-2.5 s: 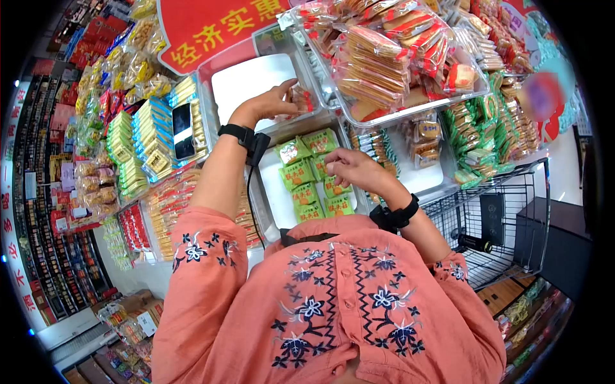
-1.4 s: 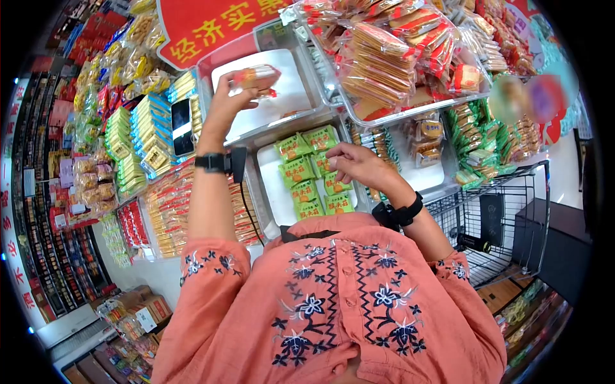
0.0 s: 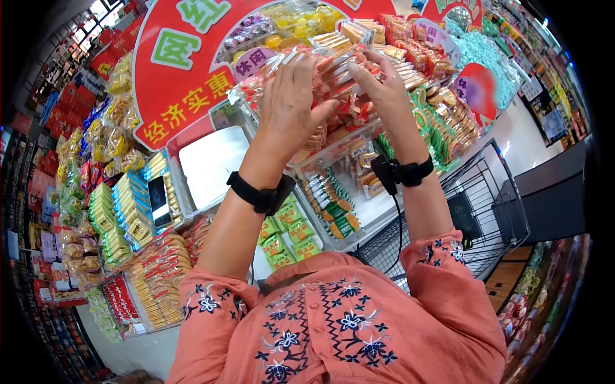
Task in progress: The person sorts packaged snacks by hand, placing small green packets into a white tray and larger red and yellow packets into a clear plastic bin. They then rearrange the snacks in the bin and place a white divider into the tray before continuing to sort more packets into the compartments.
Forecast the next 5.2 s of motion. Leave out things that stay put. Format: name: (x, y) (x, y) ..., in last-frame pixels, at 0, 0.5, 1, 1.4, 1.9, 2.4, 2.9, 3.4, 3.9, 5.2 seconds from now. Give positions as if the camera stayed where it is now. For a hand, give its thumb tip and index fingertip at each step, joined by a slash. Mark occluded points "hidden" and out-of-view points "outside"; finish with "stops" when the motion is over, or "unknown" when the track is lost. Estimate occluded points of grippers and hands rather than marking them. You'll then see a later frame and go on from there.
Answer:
bunch of red-and-clear cracker packets: (336, 69) (349, 74) (355, 82) stops
single red-and-yellow cracker packet: hidden hidden hidden hidden (250, 174) (226, 151) (253, 105) (265, 107) stops
white square liner board: (215, 165) (215, 165) (215, 165) (215, 165) (215, 165) (215, 165) (215, 165) (215, 165) (217, 164) (137, 185)
left hand: (331, 103)/(316, 60) (346, 111)/(334, 64) (237, 136)/(227, 127) (243, 173)/(237, 173) (250, 175)/(241, 173) (204, 158)/(207, 158) (236, 122)/(233, 116) (198, 175)/(187, 171) (207, 180)/(189, 180) (120, 233)/(123, 226)
right hand: (355, 67)/(361, 58) (369, 78)/(380, 70) (377, 85)/(385, 72) (410, 87)/(409, 73) (314, 181)/(307, 167) (286, 204)/(285, 199) (287, 211)/(280, 205) stops

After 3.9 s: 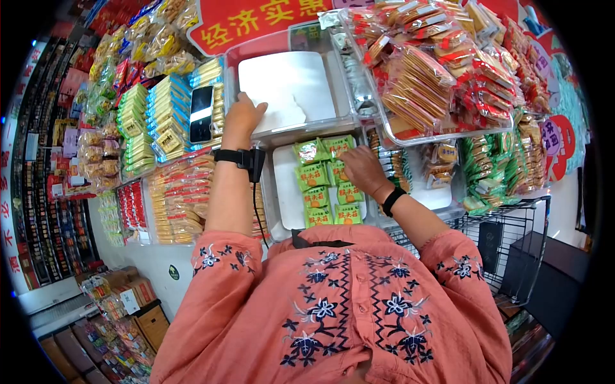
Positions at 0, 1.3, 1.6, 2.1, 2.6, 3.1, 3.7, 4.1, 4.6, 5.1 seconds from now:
white square liner board: (285, 90) (178, 94) (165, 108) (179, 122) (183, 115) stops
white X-shaped divider: hidden (272, 95) (272, 95) (272, 95) (274, 94) (278, 93) (290, 95) stops
left hand: (266, 104)/(244, 98) (144, 150)/(149, 141) (147, 155)/(147, 149) (154, 156)/(135, 158) (266, 96)/(273, 85) (269, 99)/(282, 87) (291, 95)/(293, 96) (289, 95)/(291, 95) (288, 91)/(295, 83) (285, 114)/(286, 111)

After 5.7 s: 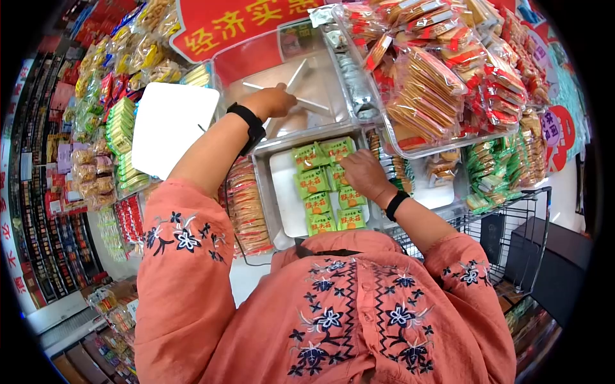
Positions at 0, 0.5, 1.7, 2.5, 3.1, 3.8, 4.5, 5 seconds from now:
white square liner board: (173, 128) (173, 128) (175, 130) (237, 101) (260, 91) (274, 90) (284, 93) (284, 90)
left hand: (283, 114)/(294, 104) (284, 110)/(291, 98) (156, 170)/(159, 175) (215, 156)/(220, 154) (250, 129)/(252, 130) (265, 113)/(270, 111) (268, 106)/(265, 100) (293, 121)/(296, 89)

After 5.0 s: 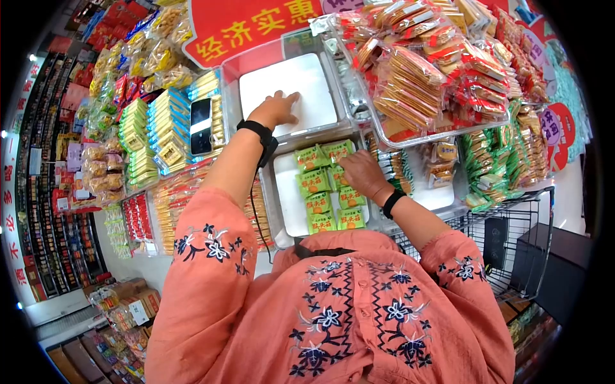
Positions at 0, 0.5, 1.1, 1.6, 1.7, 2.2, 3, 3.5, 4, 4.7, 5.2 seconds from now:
single red-and-yellow cracker packet: (366, 54) (366, 54) (366, 54) (366, 54) (366, 54) (366, 54) (366, 54) (366, 54) (366, 54) (366, 54) (346, 56)
left hand: (295, 123)/(298, 94) (296, 118)/(296, 92) (297, 120)/(299, 97) (297, 118)/(295, 96) (296, 118)/(291, 97) (303, 121)/(297, 117) (300, 117)/(290, 122) (296, 119)/(288, 116) (284, 136)/(281, 124) (301, 100)/(300, 85) (329, 69)/(324, 68)
right hand: (349, 170)/(343, 163) (348, 171)/(343, 163) (347, 171)/(343, 164) (347, 172)/(343, 167) (347, 172)/(343, 167) (346, 172)/(343, 167) (347, 172)/(344, 168) (346, 172)/(340, 166) (347, 172)/(341, 166) (335, 179)/(331, 171) (348, 180)/(343, 175)

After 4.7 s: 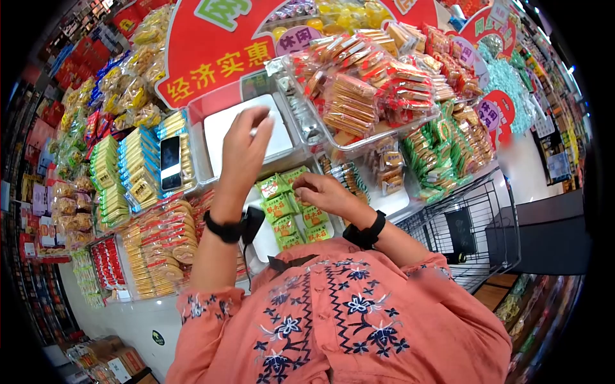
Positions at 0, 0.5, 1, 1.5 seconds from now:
single red-and-yellow cracker packet: (309, 84) (298, 87) (257, 156) (267, 163)
left hand: (269, 119)/(266, 110) (288, 96)/(283, 97) (236, 168)/(243, 164) (240, 173)/(253, 172)
right hand: (299, 191)/(294, 187) (311, 187)/(305, 185) (286, 151)/(276, 150) (289, 155)/(279, 158)

